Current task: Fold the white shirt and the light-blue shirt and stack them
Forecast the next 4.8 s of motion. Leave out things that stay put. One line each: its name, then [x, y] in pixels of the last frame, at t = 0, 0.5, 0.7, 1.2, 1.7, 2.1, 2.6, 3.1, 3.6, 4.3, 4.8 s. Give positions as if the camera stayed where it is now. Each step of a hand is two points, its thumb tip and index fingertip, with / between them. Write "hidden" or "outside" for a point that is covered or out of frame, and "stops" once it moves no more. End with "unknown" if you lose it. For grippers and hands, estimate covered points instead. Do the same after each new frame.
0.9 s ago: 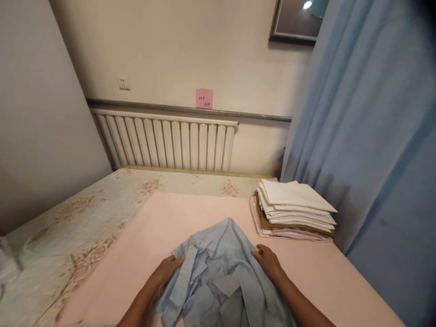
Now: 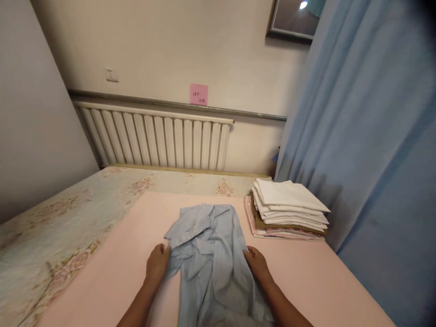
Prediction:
light-blue shirt: [213, 262] [213, 268] [213, 269] [215, 275] [215, 275] [215, 277] [215, 276] [214, 273] [217, 275] stops
left hand: [168, 245]/[165, 244] [172, 263]/[171, 258] [174, 265]/[174, 265] [176, 289]/[177, 291] [174, 310]/[177, 305] [172, 312]/[173, 308] outside/[191, 313] outside [213, 318]/[218, 323] [190, 299]/[186, 309] [187, 299]/[184, 308]
right hand: [245, 251]/[243, 250] [248, 270]/[244, 270] [248, 272]/[245, 273] [250, 273]/[246, 273] [252, 275]/[247, 272] [256, 283]/[248, 278] [249, 294]/[243, 283] [237, 312]/[234, 318] [262, 260]/[259, 262] [240, 268]/[235, 265] [239, 285]/[234, 289]

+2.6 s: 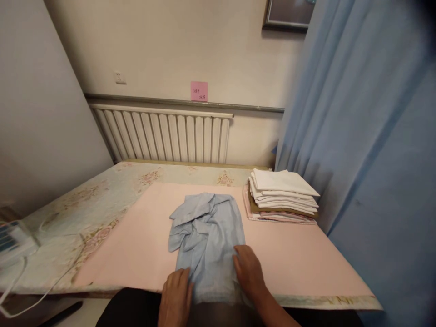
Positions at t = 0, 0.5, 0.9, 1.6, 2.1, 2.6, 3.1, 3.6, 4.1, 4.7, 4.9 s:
left hand: [189, 284]/[190, 271] [202, 284]/[206, 284] [206, 272]/[211, 277] [189, 262]/[186, 269] [187, 261]/[185, 268] [187, 261]/[185, 268] [188, 261]/[185, 269] [187, 261]/[184, 269] [188, 261]/[185, 269] [195, 260]/[192, 267] [202, 264]/[202, 269]
right hand: [237, 258]/[233, 251] [228, 273]/[225, 277] [251, 234]/[248, 237] [231, 240]/[227, 238] [230, 253]/[225, 256] [223, 265]/[223, 260] [247, 259]/[244, 262] [236, 272]/[232, 274] [226, 274]/[224, 277] [216, 287]/[216, 288] [217, 287]/[217, 290]

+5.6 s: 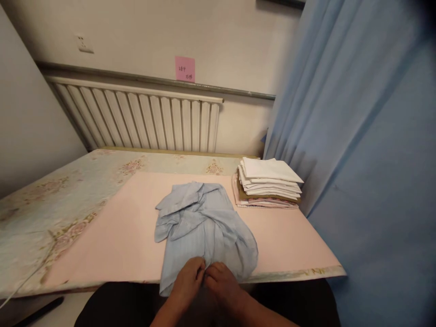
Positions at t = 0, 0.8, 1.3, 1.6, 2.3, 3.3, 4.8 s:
light-blue shirt: [202, 235] [201, 235] [201, 237] [200, 236] [189, 224] [194, 214] [200, 224]
left hand: [203, 269]/[206, 273] [166, 266]/[164, 273] [155, 275]/[155, 272] [157, 261]/[155, 259] [149, 214]/[151, 213] [150, 213]/[150, 213] [155, 262]/[158, 258]
right hand: [203, 285]/[204, 283] [249, 242]/[249, 244] [262, 252]/[260, 255] [255, 236]/[253, 235] [194, 198]/[196, 198] [206, 176]/[208, 172] [242, 255]/[238, 252]

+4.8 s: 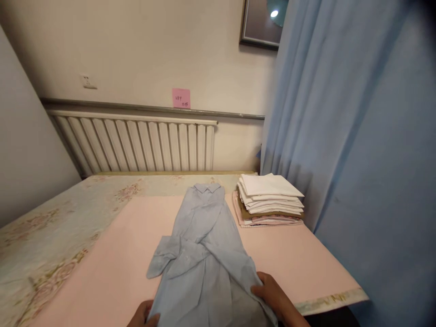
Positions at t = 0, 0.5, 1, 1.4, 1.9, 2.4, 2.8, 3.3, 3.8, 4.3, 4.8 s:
right hand: [254, 288]/[249, 284] [260, 303]/[252, 297] [265, 302]/[258, 298] [267, 299]/[263, 298] [258, 279]/[257, 282] [255, 281]/[248, 275] [248, 281]/[245, 290] [254, 270]/[250, 264] [250, 268]/[250, 271] [244, 274]/[245, 275] [244, 282]/[245, 285]

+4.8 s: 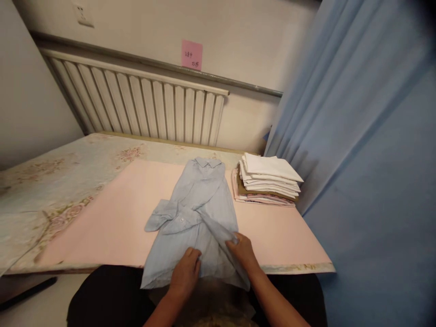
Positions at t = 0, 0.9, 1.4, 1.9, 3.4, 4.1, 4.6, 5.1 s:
right hand: [229, 241]/[230, 244] [233, 227]/[231, 225] [228, 232]/[228, 232] [213, 254]/[213, 255] [212, 257]/[210, 259] [226, 252]/[222, 237] [208, 228]/[203, 217] [196, 226]/[196, 213]

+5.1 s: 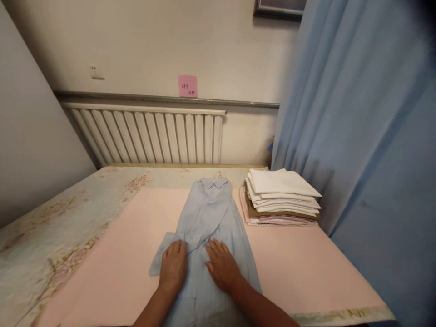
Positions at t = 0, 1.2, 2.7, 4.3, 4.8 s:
light-blue shirt: [206, 250] [207, 249] [208, 244] [208, 237] [210, 231]
left hand: [183, 257]/[186, 246] [188, 248]/[187, 245] [196, 248]/[199, 242] [201, 259]/[210, 248] [205, 260]/[210, 249]

